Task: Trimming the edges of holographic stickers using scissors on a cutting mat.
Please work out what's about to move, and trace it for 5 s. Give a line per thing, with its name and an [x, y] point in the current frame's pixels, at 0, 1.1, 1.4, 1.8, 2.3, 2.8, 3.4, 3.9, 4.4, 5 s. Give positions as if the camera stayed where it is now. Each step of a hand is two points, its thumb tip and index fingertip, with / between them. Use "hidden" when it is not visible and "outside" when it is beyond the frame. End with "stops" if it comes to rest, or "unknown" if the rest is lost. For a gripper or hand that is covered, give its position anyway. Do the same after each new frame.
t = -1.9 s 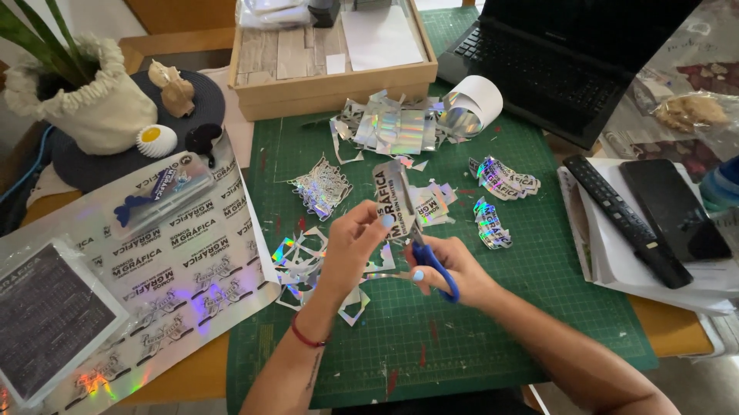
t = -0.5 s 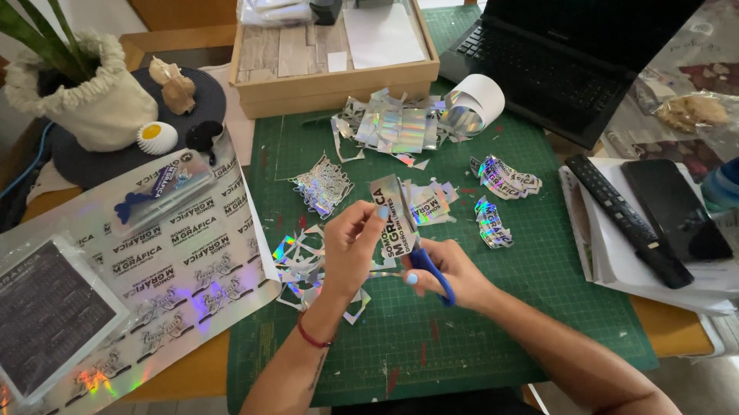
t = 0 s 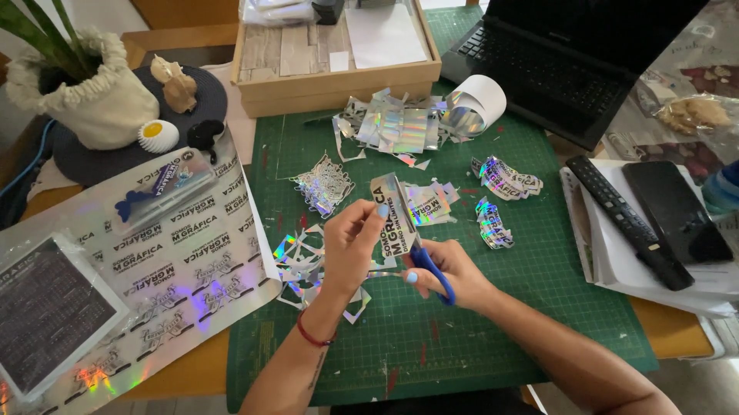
holographic sticker with black GRÁFICA lettering: [390, 217] [399, 224] [402, 225] [393, 225] [381, 225] [366, 241] [362, 247] [360, 248] [364, 248] [381, 242]
left hand: [383, 211]/[386, 228] [393, 218]/[395, 234] [396, 221]/[400, 236] [391, 219]/[396, 230] [379, 212]/[386, 222] [365, 227]/[370, 236] [365, 235]/[369, 246] [363, 236]/[365, 246] [370, 237]/[373, 245] [383, 227]/[387, 233]
right hand: [399, 274]/[409, 279] [404, 266]/[417, 277] [407, 265]/[422, 282] [407, 260]/[419, 277] [405, 264]/[416, 274] [399, 281]/[412, 286] [403, 288]/[413, 290] [403, 287]/[416, 292] [399, 286]/[412, 291] [412, 277]/[423, 285]

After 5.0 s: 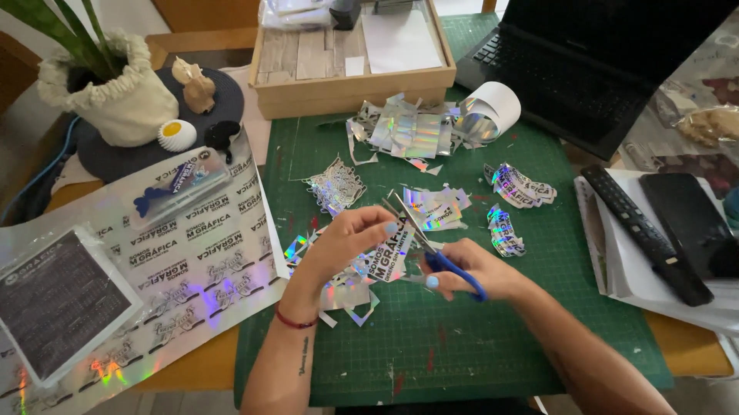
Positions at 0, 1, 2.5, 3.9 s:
holographic sticker with black GRÁFICA lettering: [391, 246] [418, 245] [419, 241] [418, 229]
left hand: [394, 231]/[398, 237] [409, 227]/[410, 239] [408, 222]/[412, 235] [404, 216]/[410, 240]
right hand: [422, 281]/[432, 290] [431, 275]/[427, 281] [417, 270]/[436, 293] [422, 266]/[444, 289]

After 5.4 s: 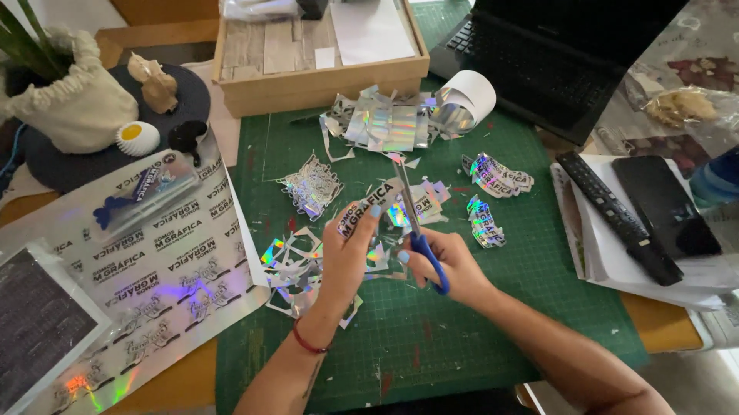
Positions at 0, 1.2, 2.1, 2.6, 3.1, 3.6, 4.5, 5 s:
blue-handled scissors: [417, 234] [418, 236] [418, 236] [408, 246] stops
holographic sticker with black GRÁFICA lettering: [367, 209] [372, 217] [371, 217] [356, 220] [360, 223] [355, 222] [351, 219] [349, 221]
left hand: [374, 209]/[377, 235] [376, 219]/[381, 238] [374, 220]/[378, 238] [375, 216]/[369, 242] [379, 221]/[373, 247] [376, 218]/[376, 241] [372, 219]/[368, 242] [371, 223]/[356, 251]
right hand: [398, 254]/[407, 264] [400, 263]/[396, 259] [400, 263]/[400, 264] [393, 278]/[397, 278] [391, 280]/[391, 279] [392, 279]/[393, 279] [390, 281]/[397, 281] [392, 281]/[402, 283]

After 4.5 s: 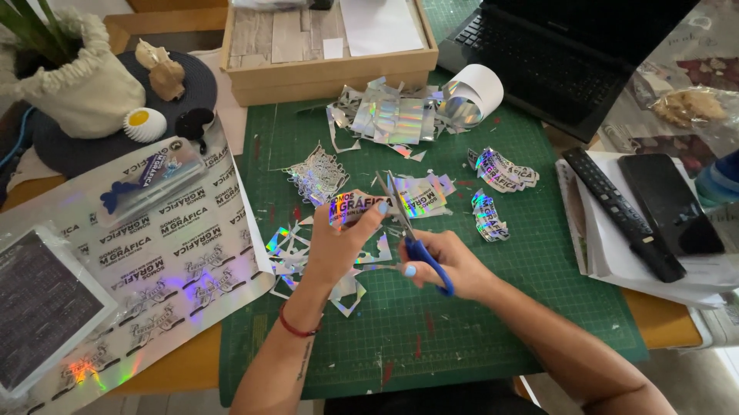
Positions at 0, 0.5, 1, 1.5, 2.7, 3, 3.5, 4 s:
holographic sticker with black GRÁFICA lettering: [359, 206] [357, 208] [351, 209] [351, 207] [369, 199] [373, 202] [369, 195] [368, 192]
left hand: [380, 207]/[375, 230] [378, 211]/[363, 238] [374, 210]/[357, 234] [371, 212]/[354, 234] [371, 205]/[366, 223] stops

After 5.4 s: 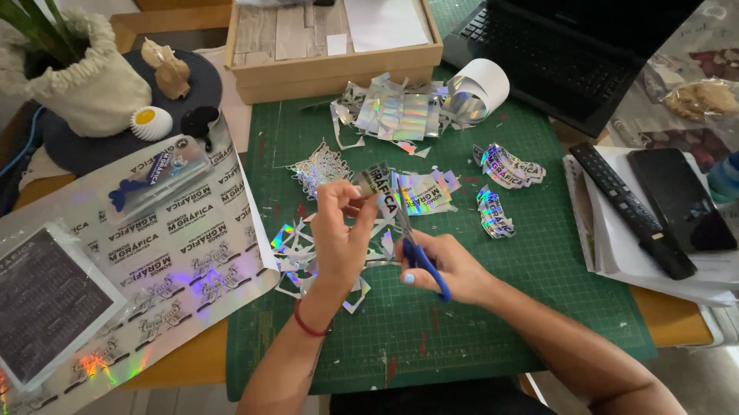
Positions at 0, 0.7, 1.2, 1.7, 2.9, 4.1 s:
left hand: [378, 199]/[356, 199] [382, 202]/[363, 200] [391, 208]/[375, 188] stops

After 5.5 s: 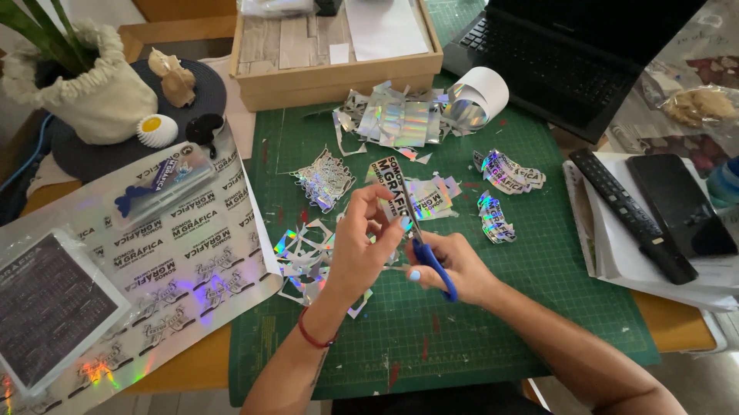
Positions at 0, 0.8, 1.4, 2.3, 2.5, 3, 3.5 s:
holographic sticker with black GRÁFICA lettering: [391, 190] [391, 209] [397, 217] [406, 218] [409, 217] [407, 217] [401, 218]
left hand: [400, 223]/[390, 199] [384, 209]/[388, 220] [390, 211]/[389, 223] [397, 223]/[399, 232] [401, 225]/[402, 229] [394, 227]/[397, 226] [395, 221]/[401, 225]

